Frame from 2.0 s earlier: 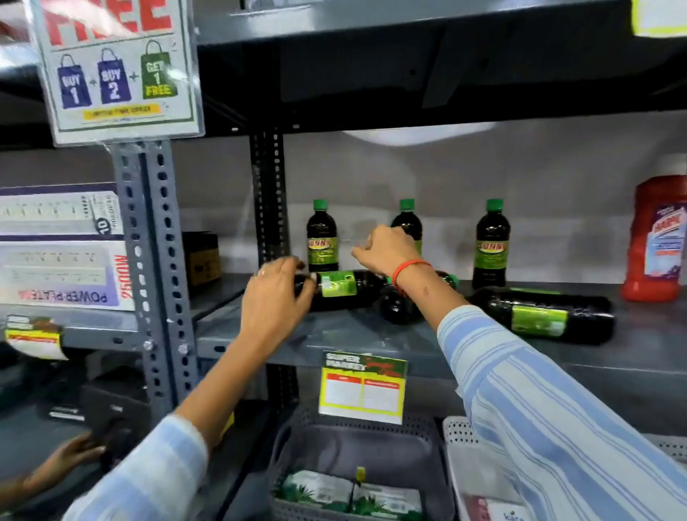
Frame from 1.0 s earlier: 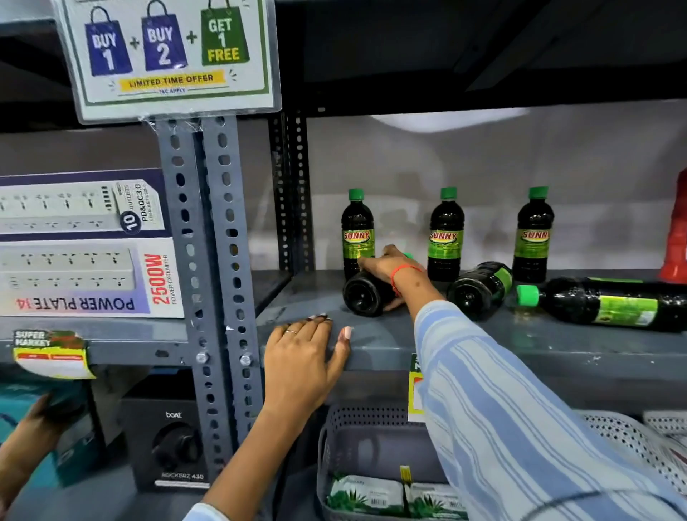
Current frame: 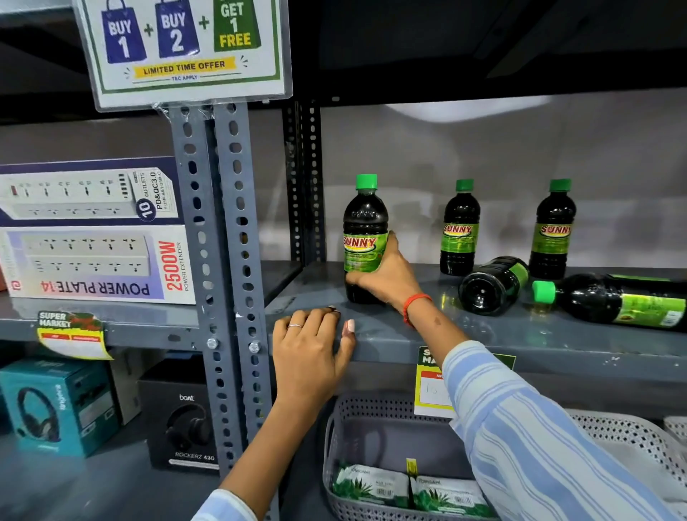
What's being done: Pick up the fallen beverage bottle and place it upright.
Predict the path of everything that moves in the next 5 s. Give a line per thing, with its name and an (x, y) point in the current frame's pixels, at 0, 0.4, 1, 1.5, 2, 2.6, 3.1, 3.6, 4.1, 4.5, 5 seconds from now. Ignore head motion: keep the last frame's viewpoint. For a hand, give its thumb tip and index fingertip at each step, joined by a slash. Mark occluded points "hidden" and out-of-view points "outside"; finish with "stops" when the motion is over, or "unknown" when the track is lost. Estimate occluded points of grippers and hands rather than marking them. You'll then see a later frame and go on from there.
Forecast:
dark Sunny bottle with green cap: (366, 243) (363, 243) (356, 253) stops
dark Sunny bottle with green cap: (495, 285) (495, 285) (495, 285) (482, 287) (489, 249) (486, 244) (483, 245) (485, 245) (489, 246) (512, 253) (521, 256)
left hand: (344, 313)/(329, 318) (344, 317)/(327, 301) (391, 336)/(367, 283) (479, 312)/(438, 329) (482, 324)/(439, 321) (480, 325)/(438, 320) (479, 325)/(438, 320) (484, 324)/(439, 318) (478, 327)/(438, 320) (479, 329)/(438, 333) (526, 319)/(468, 274)
right hand: (343, 276)/(379, 237) (345, 287)/(357, 266) (441, 240)/(460, 233) (454, 271)/(475, 270) (464, 260)/(526, 217) (450, 273)/(507, 235) (455, 273)/(504, 237) (465, 271)/(495, 248) (472, 275)/(480, 259) (497, 291)/(501, 265) (529, 271)/(521, 256)

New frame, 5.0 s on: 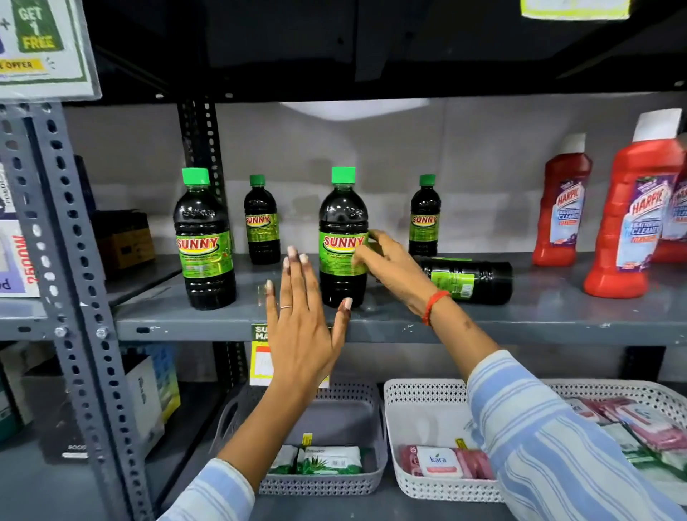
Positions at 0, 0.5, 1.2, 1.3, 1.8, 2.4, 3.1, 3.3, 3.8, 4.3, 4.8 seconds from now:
dark Sunny bottle with green cap: (456, 280) (445, 277) (446, 234) (455, 234) (451, 235) (448, 236) (459, 243) (456, 243) (465, 242) (471, 242) (472, 242)
left hand: (344, 297)/(301, 259) (412, 305)/(396, 266) (421, 301)/(397, 319) (421, 302)/(398, 318) (419, 303)/(396, 311) (420, 305)/(397, 311) (439, 297)/(406, 309) (471, 284)/(436, 272) (474, 284)/(456, 271) (458, 264)/(435, 247) (353, 284)/(339, 269)
right hand: (349, 254)/(348, 242) (424, 290)/(437, 263) (433, 236)/(449, 222) (442, 234)/(452, 228) (439, 263)/(454, 244) (426, 264)/(445, 248) (466, 246)/(451, 255) (486, 238)/(453, 254) (489, 244)/(466, 251) (503, 241)/(508, 228) (363, 242)/(358, 247)

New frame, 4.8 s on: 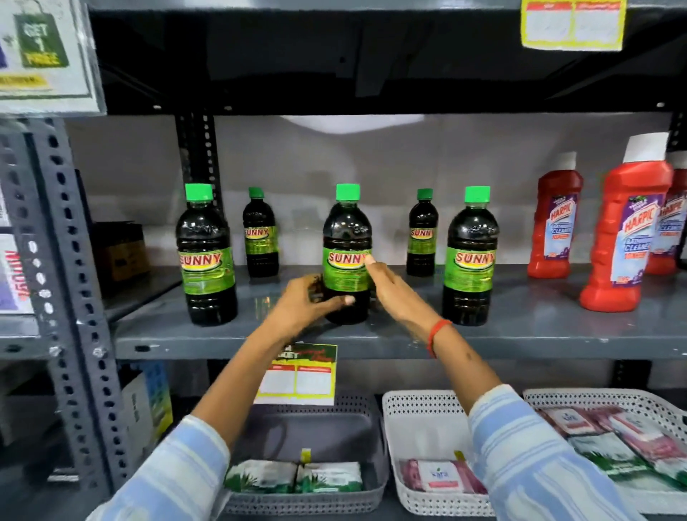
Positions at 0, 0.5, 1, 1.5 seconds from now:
left hand: (352, 300)/(337, 284) (360, 301)/(339, 287) (234, 286)/(156, 258) (215, 304)/(193, 295)
right hand: (362, 259)/(356, 262) (367, 263)/(356, 263) (263, 267)/(268, 256) (206, 270)/(217, 269)

